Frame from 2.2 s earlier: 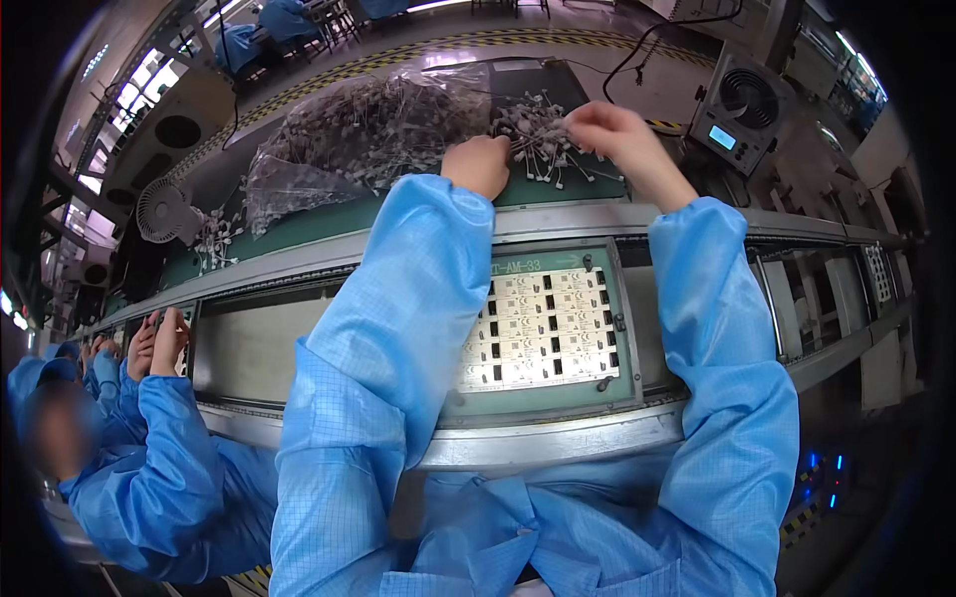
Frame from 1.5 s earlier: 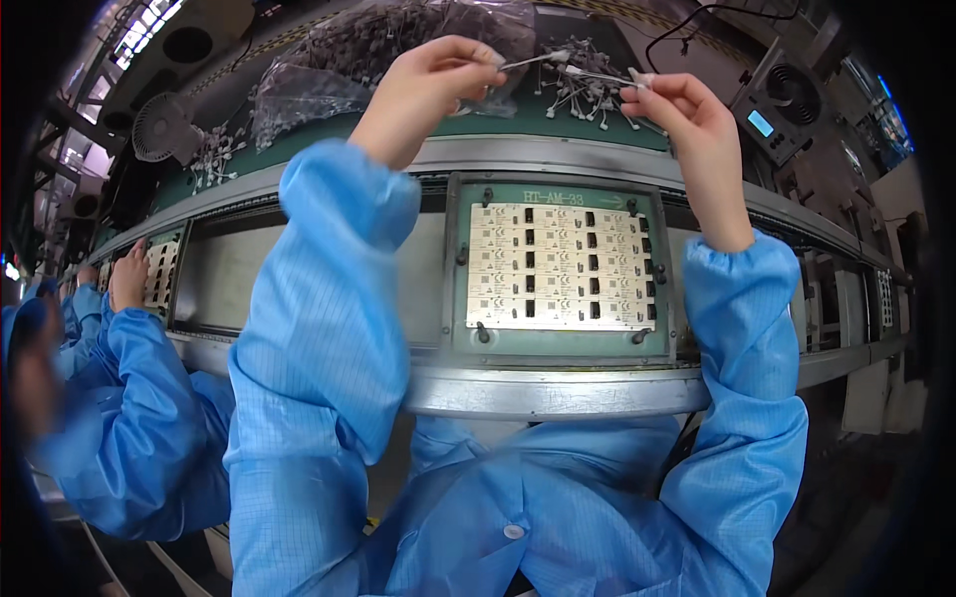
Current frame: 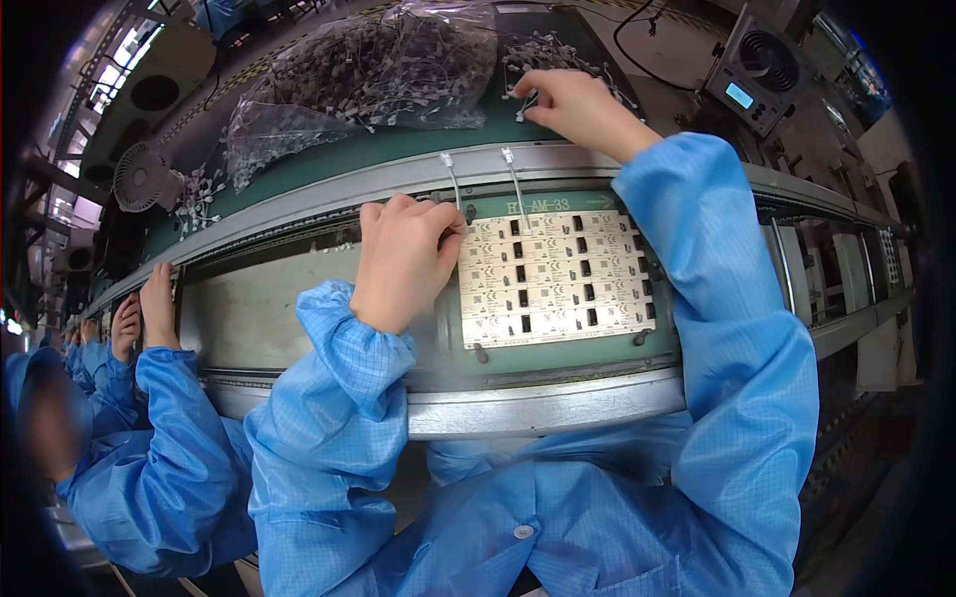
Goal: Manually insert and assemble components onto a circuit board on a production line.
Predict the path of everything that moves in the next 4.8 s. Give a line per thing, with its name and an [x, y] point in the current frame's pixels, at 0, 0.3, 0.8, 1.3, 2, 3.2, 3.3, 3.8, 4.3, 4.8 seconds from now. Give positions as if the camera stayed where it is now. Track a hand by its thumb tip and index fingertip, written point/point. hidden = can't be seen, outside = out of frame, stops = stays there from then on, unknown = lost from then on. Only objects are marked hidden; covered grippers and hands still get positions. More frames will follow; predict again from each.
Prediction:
short gray cable with white connectors: hidden hidden hidden [613, 134] [574, 183] stops
short gray cable with white connectors: hidden hidden hidden hidden hidden [459, 204] [460, 204] [457, 188] [459, 183] hidden
left hand: [455, 236]/[457, 231] [449, 233]/[450, 227] [448, 236]/[448, 231] [463, 253]/[454, 247] [481, 51]/[486, 48] [455, 254]/[453, 250] [454, 252]/[453, 249] [449, 238]/[457, 239] [442, 241]/[444, 240] [475, 238]/[454, 242]
right hand: [529, 109]/[530, 98] [521, 109]/[522, 97] [573, 46]/[571, 46] [647, 167]/[636, 152] [593, 228]/[595, 222] [599, 61]/[602, 67] [602, 57]/[605, 62] [630, 55]/[627, 55] [641, 86]/[642, 87] [629, 164]/[621, 150]

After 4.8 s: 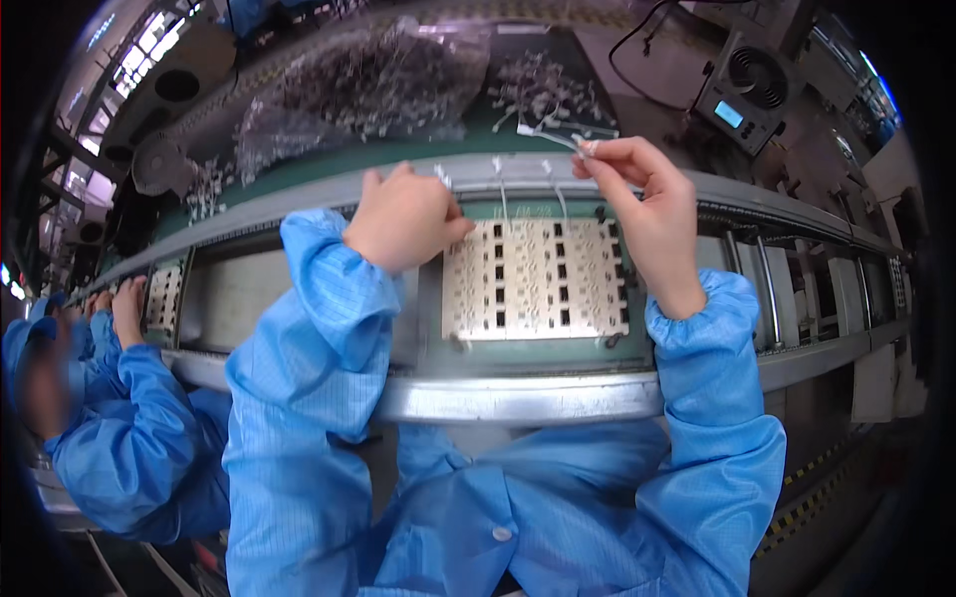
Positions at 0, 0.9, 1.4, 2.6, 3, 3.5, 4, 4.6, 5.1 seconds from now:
short gray cable with white connectors: [553, 137] [508, 206] [515, 201] [509, 213] stops
short gray cable with white connectors: hidden hidden [480, 134] [382, 240] [413, 235] [449, 229] hidden hidden [457, 235]
short gray cable with white connectors: hidden hidden hidden hidden hidden hidden [624, 133] [583, 215] [574, 210]
left hand: [459, 235]/[440, 238] [503, 124]/[502, 109] [454, 102]/[465, 109] [445, 279]/[445, 270] [415, 242]/[416, 235] [437, 274]/[437, 268] [458, 229]/[460, 216] [502, 122]/[504, 117] [531, 106]/[523, 97]
right hand: [597, 164]/[592, 152] [532, 231]/[533, 226] [532, 238]/[538, 229] [553, 116]/[560, 96] [589, 9]/[587, 16] [638, 110]/[631, 97] [651, 152]/[645, 149] [590, 226]/[599, 221] [593, 252]/[598, 248]

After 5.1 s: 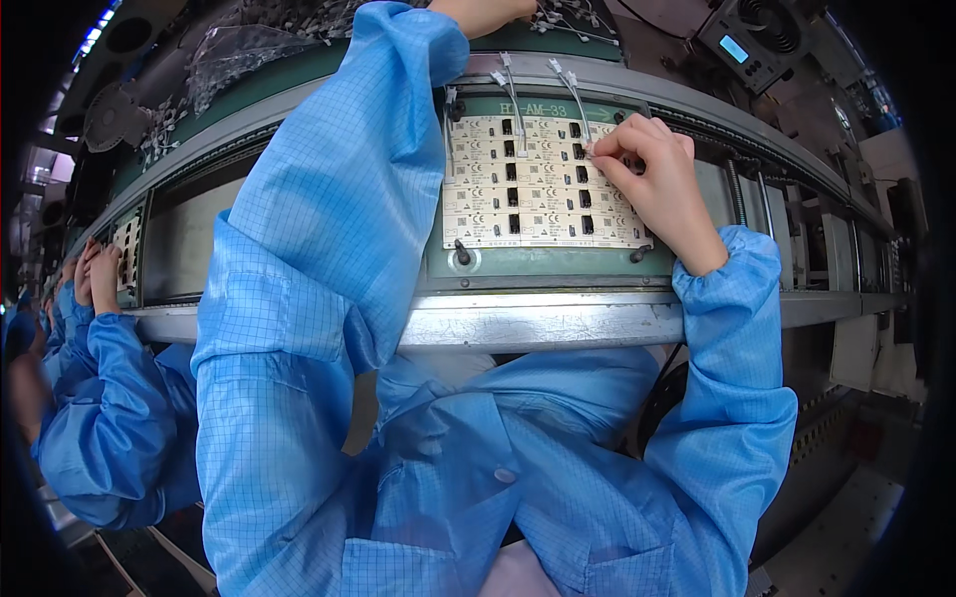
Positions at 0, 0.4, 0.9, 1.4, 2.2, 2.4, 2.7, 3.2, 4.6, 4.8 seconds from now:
short gray cable with white connectors: [581, 113] [574, 112] [584, 142] stops
short gray cable with white connectors: hidden [486, 23] [437, 20] [436, 66] [436, 153] [435, 155] [435, 153] [438, 155] hidden [436, 166]
short gray cable with white connectors: hidden hidden hidden hidden hidden hidden hidden hidden [592, 120] [610, 148]
left hand: [528, 2]/outside outside [422, 37]/[414, 31] [429, 211]/[431, 201] [433, 211]/[434, 202] [437, 209]/[437, 204] [437, 211]/[437, 203] [431, 217]/[434, 205] [440, 194]/[435, 184] [431, 37]/[450, 24]
right hand: [601, 162]/[607, 158] [611, 180]/[595, 166] [546, 51]/[554, 44] [576, 4]/[569, 0] [563, 68]/[551, 66] [574, 74]/[577, 62] [560, 58]/[568, 53] [609, 55]/[607, 47] [596, 94]/[567, 27] [607, 79]/[559, 54]

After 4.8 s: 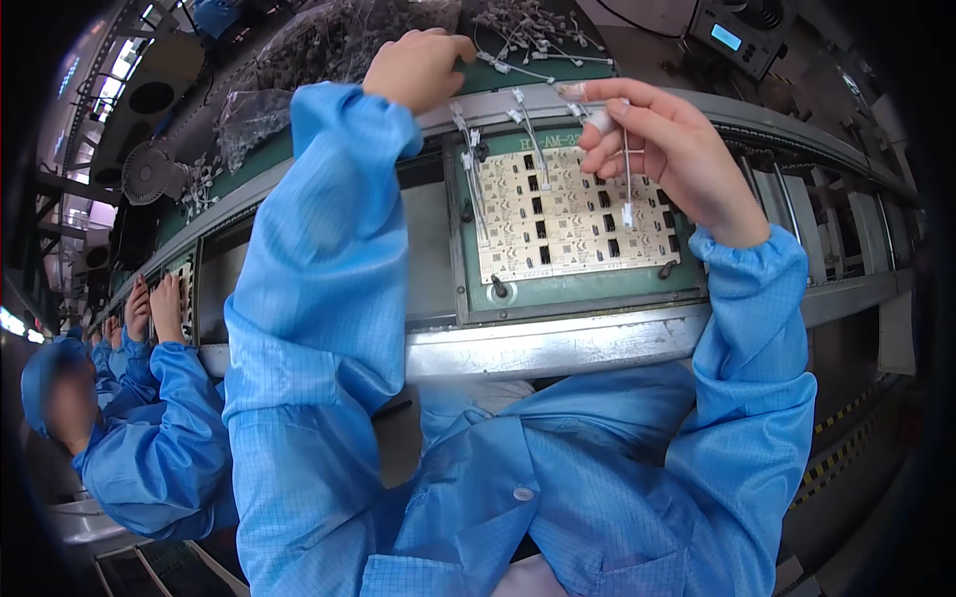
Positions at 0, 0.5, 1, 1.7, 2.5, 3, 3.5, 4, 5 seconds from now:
short gray cable with white connectors: [627, 167] [616, 178] [535, 81] [560, 138] [506, 119] [529, 114] [539, 174] [534, 163] [537, 164]
short gray cable with white connectors: hidden [457, 38] [433, 142] [443, 151] [437, 165] [443, 180] [491, 215] [493, 217] [484, 213]
left hand: [453, 77]/[468, 63] [444, 37]/[444, 33] [415, 155]/[424, 134] [450, 173]/[452, 144] [428, 183]/[422, 163] [442, 209]/[439, 200] [489, 269]/[491, 261] [487, 277]/[489, 266] [477, 267]/[480, 254]
right hand: [614, 102]/[569, 84] [603, 119]/[587, 123] [607, 99]/[585, 76] [621, 111]/[595, 105] [559, 148]/[543, 131] [571, 160]/[580, 153] [574, 209]/[573, 200] [576, 209]/[569, 200] [581, 206]/[581, 198]

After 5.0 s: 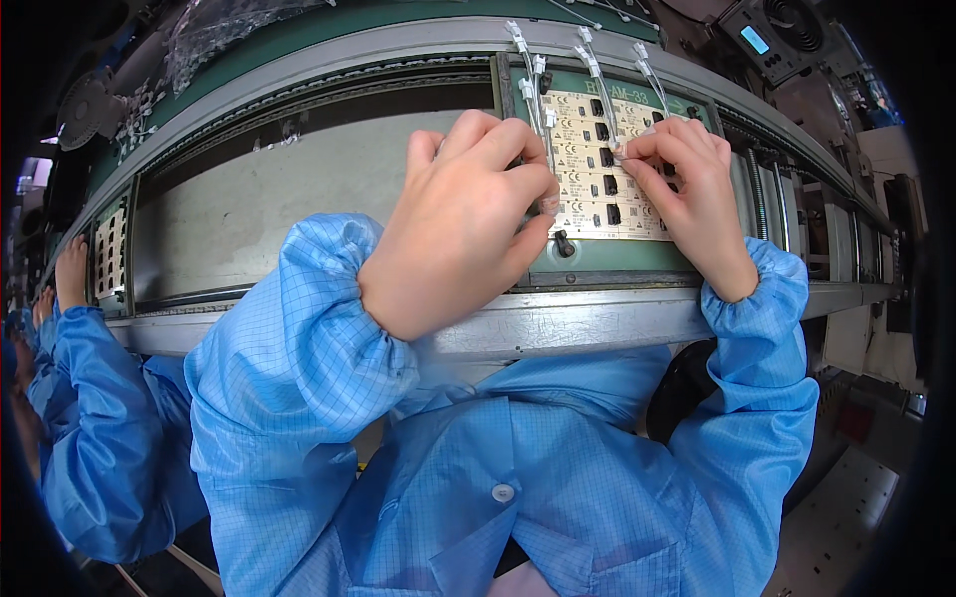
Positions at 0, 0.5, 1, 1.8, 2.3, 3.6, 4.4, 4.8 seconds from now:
short gray cable with white connectors: [550, 154] [551, 152] [544, 142] [524, 163] [541, 166] [513, 142] [511, 161] [511, 161]
short gray cable with white connectors: hidden hidden hidden hidden hidden [750, 179] [699, 223] [691, 229]
left hand: [530, 219]/[539, 203] [532, 216]/[536, 203] [537, 198]/[553, 180] [520, 220]/[530, 206] [533, 236]/[545, 223] [517, 216]/[537, 201] [485, 208]/[518, 192] [580, 32]/[605, 21]
right hand: [636, 168]/[639, 159] [641, 173]/[642, 165] [669, 35]/[660, 23] [646, 25]/[649, 25] [743, 9]/outside [784, 195]/[778, 173] [734, 206]/[717, 190] [727, 203]/[705, 187]

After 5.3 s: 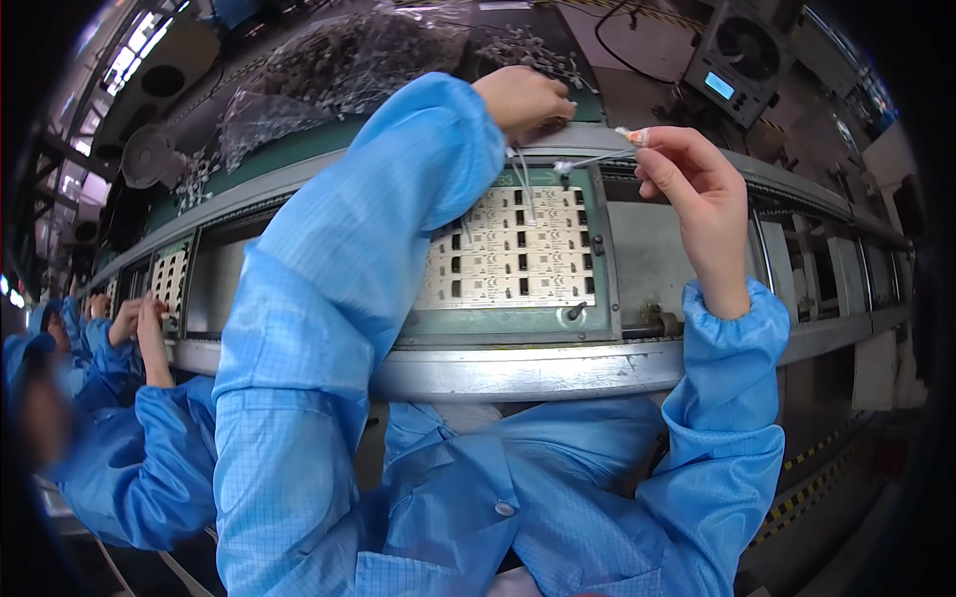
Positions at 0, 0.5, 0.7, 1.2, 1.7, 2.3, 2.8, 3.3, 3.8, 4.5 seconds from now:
short gray cable with white connectors: [596, 158] [528, 136] [509, 176] [515, 194] [512, 192] [522, 196] stops
short gray cable with white connectors: hidden [455, 68] [427, 88] [440, 125] [469, 153] [437, 156] [457, 189] [467, 216] stops
short gray cable with white connectors: hidden hidden hidden hidden hidden hidden hidden hidden [597, 97] [533, 212]
left hand: [543, 120]/[561, 116] [440, 50]/[447, 39] [424, 133]/[435, 118] [453, 182]/[450, 151] [447, 174]/[429, 166] [429, 189]/[431, 172] [446, 239]/[447, 233] [452, 265]/[453, 260] [463, 290]/[457, 271] [431, 59]/[433, 59]
right hand: [645, 158]/[633, 140] [572, 165]/[564, 149] [554, 206]/[554, 192] [552, 239]/[555, 228] [558, 251]/[551, 242] [574, 82]/[582, 79] [599, 47]/[607, 36] [608, 43]/[603, 43] [610, 105]/[603, 95] [548, 254]/[550, 248]

